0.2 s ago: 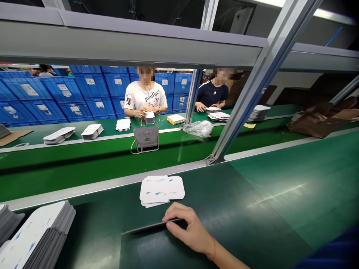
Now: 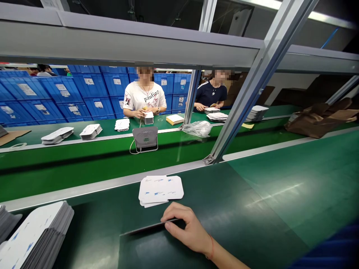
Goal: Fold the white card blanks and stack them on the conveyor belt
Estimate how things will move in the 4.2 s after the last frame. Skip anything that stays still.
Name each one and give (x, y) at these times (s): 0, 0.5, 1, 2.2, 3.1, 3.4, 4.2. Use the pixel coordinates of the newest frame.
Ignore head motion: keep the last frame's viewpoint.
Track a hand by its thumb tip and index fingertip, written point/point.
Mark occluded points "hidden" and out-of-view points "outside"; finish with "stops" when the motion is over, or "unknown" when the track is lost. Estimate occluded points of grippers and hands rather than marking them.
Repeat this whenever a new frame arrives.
white card blank with blue logos: (153, 228) (152, 230) (158, 247) (149, 238) (157, 259) (157, 259) (151, 261)
right hand: (166, 224)/(161, 225) (166, 225)/(161, 228) (171, 232)/(168, 236) (160, 230)/(155, 234) (157, 232)/(156, 237) (156, 229)/(156, 234) outside/(153, 235)

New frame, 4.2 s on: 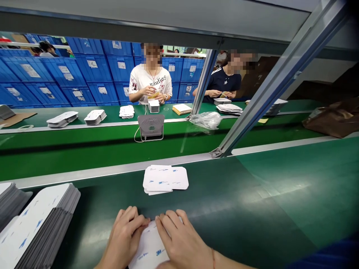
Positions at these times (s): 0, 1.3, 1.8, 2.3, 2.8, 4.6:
white card blank with blue logos: (154, 245) (157, 243) (158, 246) (155, 248) (158, 244) (151, 234)
left hand: (143, 219)/(146, 228) (148, 241)/(153, 230) (142, 242)/(155, 224) (133, 242)/(154, 220) (136, 232)/(145, 211) (146, 239)/(149, 229)
right hand: (146, 265)/(156, 222) outside/(153, 231) (157, 268)/(157, 228) (159, 247)/(157, 230) (169, 239)/(162, 216) (157, 230)/(163, 232)

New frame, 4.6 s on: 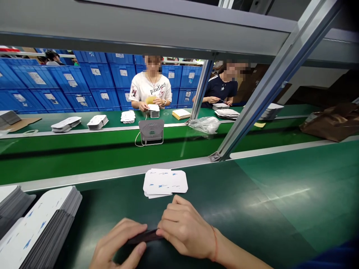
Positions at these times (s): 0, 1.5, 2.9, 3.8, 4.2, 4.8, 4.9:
white card blank with blue logos: (151, 235) (158, 222) (155, 230) (155, 231) (153, 233) stops
left hand: (146, 240)/(149, 230) (137, 226)/(140, 222) (150, 218)/(146, 207) (141, 256)/(143, 267) (138, 257)/(145, 245) (145, 249)/(145, 242) (146, 252)/(145, 243)
right hand: (157, 232)/(163, 234) (178, 218)/(176, 192) (159, 249)/(162, 257) (160, 255)/(158, 261) (158, 255)/(155, 237) (156, 258)/(163, 239) (155, 258)/(164, 241)

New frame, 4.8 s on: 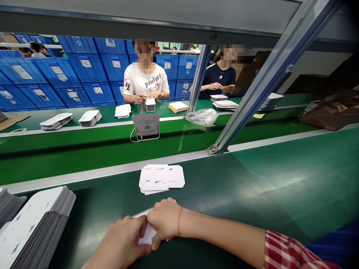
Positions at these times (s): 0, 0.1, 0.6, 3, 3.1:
right hand: (153, 252)/(160, 233) (152, 252)/(161, 235) (167, 234)/(162, 231) (159, 233)/(162, 228) (162, 235)/(161, 230)

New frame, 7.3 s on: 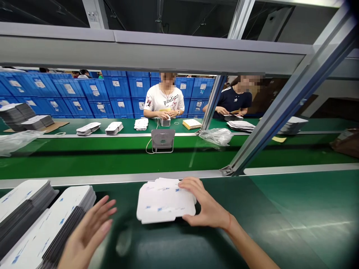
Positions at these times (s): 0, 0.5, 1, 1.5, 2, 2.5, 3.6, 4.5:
white card blank with blue logos: (167, 203) (165, 229) (161, 233) (160, 234) (160, 235) (166, 242) (167, 256) (168, 258)
left hand: (105, 222)/(102, 200) (146, 231)/(150, 229) (155, 235)/(156, 229) (153, 235)/(158, 234) (154, 237)/(160, 233) (158, 234)/(163, 229) (154, 232)/(160, 235) (151, 229)/(152, 242)
right hand: (186, 217)/(178, 189) (186, 226)/(180, 204) (181, 217)/(177, 215) (179, 216)/(175, 219) (178, 215)/(174, 224) (181, 220)/(177, 222) (171, 230)/(173, 232) (172, 229)/(171, 237)

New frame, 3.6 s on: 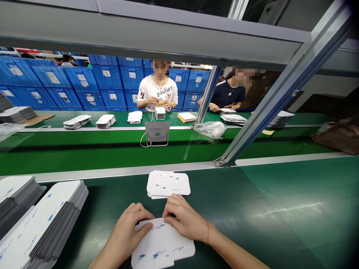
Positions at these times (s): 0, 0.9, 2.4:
left hand: (149, 222)/(155, 225) (146, 219)/(147, 232) (148, 239)/(155, 228)
right hand: (166, 219)/(167, 221) (166, 218)/(165, 226) outside/(157, 223)

